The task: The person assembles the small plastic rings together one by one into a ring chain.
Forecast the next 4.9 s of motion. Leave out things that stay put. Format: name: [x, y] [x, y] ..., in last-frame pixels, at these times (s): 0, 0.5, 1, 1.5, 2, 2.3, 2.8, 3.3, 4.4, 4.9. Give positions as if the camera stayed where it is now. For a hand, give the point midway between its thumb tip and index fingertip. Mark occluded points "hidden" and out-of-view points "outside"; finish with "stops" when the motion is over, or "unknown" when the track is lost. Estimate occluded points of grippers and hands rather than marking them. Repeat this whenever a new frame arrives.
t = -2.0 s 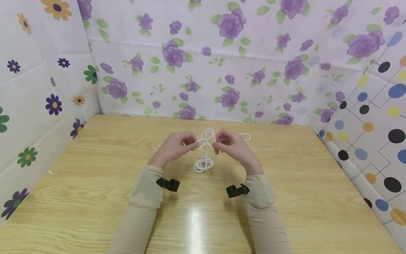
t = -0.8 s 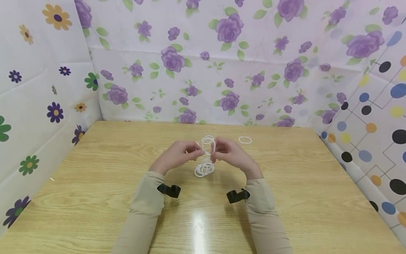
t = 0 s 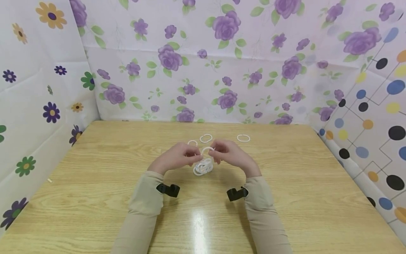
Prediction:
white plastic ring chain: [203, 167] [201, 168] [202, 166] [200, 164] [193, 164] [193, 166] [194, 167] [194, 168] [195, 168] [198, 167]
white plastic ring: [207, 152] [206, 156] [204, 154] [192, 148] [184, 150] [182, 153] [185, 156] [187, 156] [190, 157] [197, 156]
white plastic ring: [193, 143] [193, 143] [193, 143] [193, 143] [193, 143] [193, 143] [202, 153] [210, 162] [219, 154] [211, 162]
left hand: [199, 159] [197, 154] [195, 155] [185, 149] [177, 151] [174, 153] [177, 154] [179, 155] [183, 156] [192, 155]
right hand: [207, 153] [204, 161] [206, 158] [209, 156] [189, 144] [186, 144] [194, 153] [204, 157] [216, 147] [206, 152]

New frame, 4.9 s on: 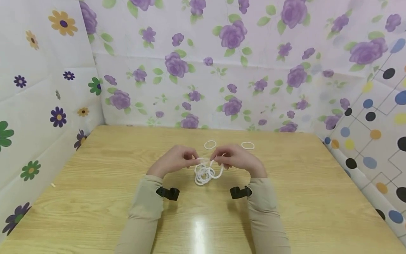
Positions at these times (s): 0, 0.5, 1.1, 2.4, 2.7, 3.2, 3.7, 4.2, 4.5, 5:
white plastic ring: [216, 169] [212, 166] [212, 166] [204, 152] [200, 150] [198, 151] [199, 152] [200, 155] stops
left hand: [197, 162] [200, 162] [200, 161] [197, 152] [194, 151] [191, 151] [192, 153] [193, 155] stops
right hand: [211, 158] [209, 156] [209, 157] [212, 155] [213, 155] [207, 142] [209, 145] [212, 139] [208, 142] [208, 142]

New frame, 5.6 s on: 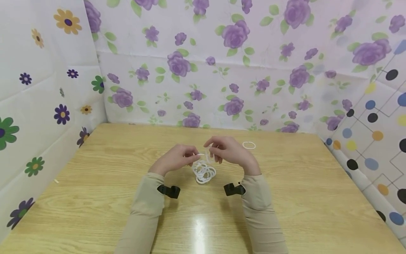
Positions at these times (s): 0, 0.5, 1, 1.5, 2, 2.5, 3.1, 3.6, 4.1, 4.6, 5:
white plastic ring: [249, 145] [249, 145] [249, 145] [249, 145] [249, 145] [249, 145] [249, 145] [249, 146] [249, 153] [245, 151] [238, 146]
right hand: [205, 148] [206, 150] [206, 148] [207, 148] [211, 152] [211, 155] [241, 146] [246, 149] [248, 153] [245, 147] [238, 143]

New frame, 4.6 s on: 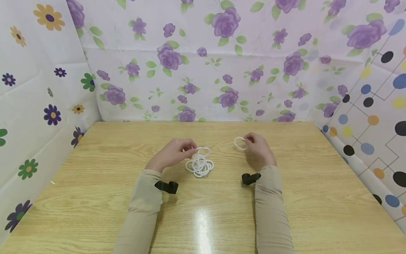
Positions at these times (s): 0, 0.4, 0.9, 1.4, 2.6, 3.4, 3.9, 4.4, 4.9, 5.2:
white plastic ring chain: [200, 164] [200, 165] [200, 164] [200, 164] [199, 164] [199, 164] [208, 154] [216, 150] [221, 154] [226, 144]
white plastic ring: [202, 151] [202, 152] [203, 150] [203, 149] [201, 153] [206, 148] [209, 127] [223, 116] [246, 113] [258, 116]
white plastic ring: [240, 143] [233, 139] [219, 134] [210, 148] [206, 146] [210, 141] [216, 119] [229, 106] [253, 105] [269, 107]
left hand: [196, 150] [196, 151] [196, 150] [196, 149] [197, 150] [199, 151] [199, 152] [201, 166] [187, 166] [178, 163]
right hand: [241, 139] [233, 135] [219, 137] [209, 151] [206, 149] [213, 142] [216, 124] [228, 113] [250, 110] [267, 110]

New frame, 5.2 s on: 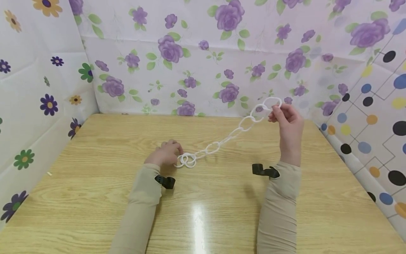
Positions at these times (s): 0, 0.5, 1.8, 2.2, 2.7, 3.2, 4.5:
white plastic ring chain: [226, 140] [230, 141] [238, 151] [235, 148] [237, 146] [239, 152] [211, 153]
white plastic ring: [259, 113] [266, 120] [262, 128] [264, 127] [273, 130] [272, 133] [254, 146]
white plastic ring: [272, 104] [281, 112] [270, 119] [277, 118] [287, 123] [281, 126] [266, 141]
left hand: [177, 158] [173, 157] [204, 164] [191, 165] [182, 159] [189, 154] [152, 153]
right hand: [269, 107] [280, 113] [268, 118] [276, 117] [285, 120] [279, 124] [265, 139]

